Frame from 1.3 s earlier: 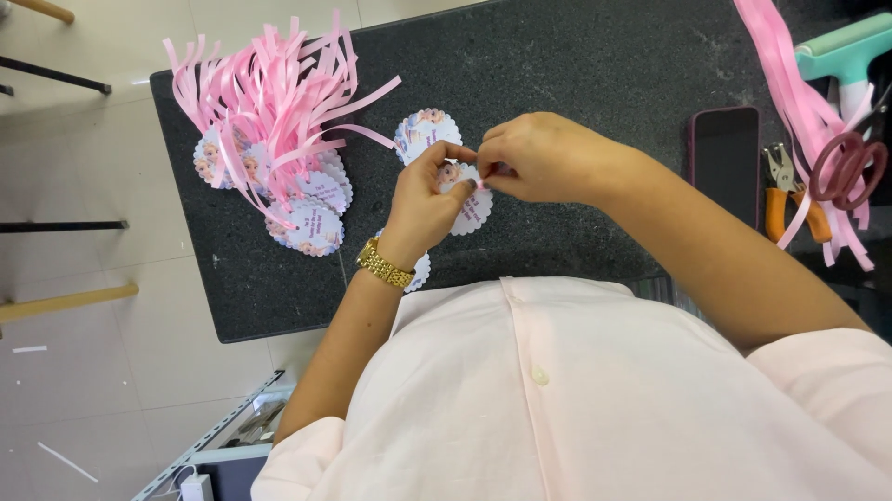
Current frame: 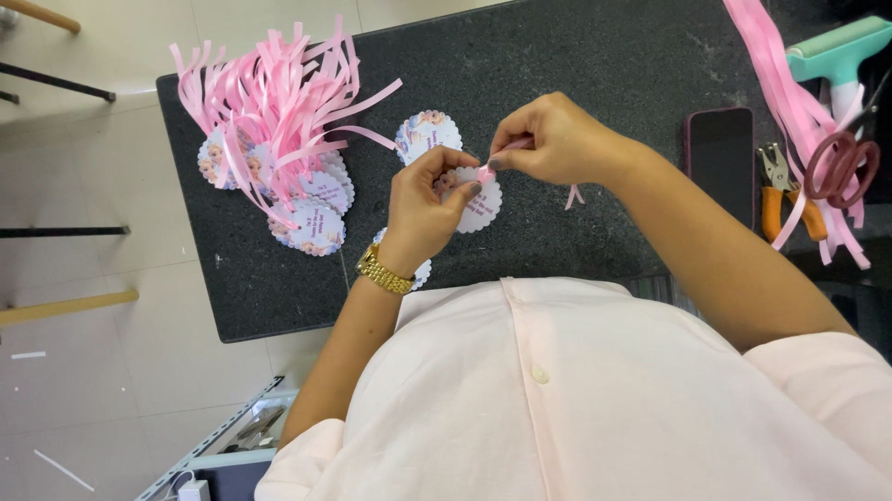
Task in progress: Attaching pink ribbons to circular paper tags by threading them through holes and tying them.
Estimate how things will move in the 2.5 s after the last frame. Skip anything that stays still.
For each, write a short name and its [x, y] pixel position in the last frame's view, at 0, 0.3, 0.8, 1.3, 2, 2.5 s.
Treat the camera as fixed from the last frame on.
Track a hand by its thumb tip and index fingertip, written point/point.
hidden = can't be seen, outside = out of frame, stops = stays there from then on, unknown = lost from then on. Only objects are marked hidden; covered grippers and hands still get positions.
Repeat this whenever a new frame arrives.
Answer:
round scalloped paper tag: [471, 199] [471, 195] [472, 180] [452, 192] [451, 188] [459, 189]
pink ribbon strip: [491, 168] [497, 165] [502, 202] [476, 182] [483, 209] [505, 155]
left hand: [476, 186]/[474, 167] [476, 185]/[475, 170] [488, 191]/[488, 203] [463, 183]/[469, 190] [461, 180]/[466, 181] [466, 181]/[460, 185]
right hand: [498, 159]/[495, 164] [506, 154]/[503, 162] [489, 189]/[504, 193] [496, 142]/[489, 161] [463, 192]/[457, 189] [520, 139]/[531, 170]

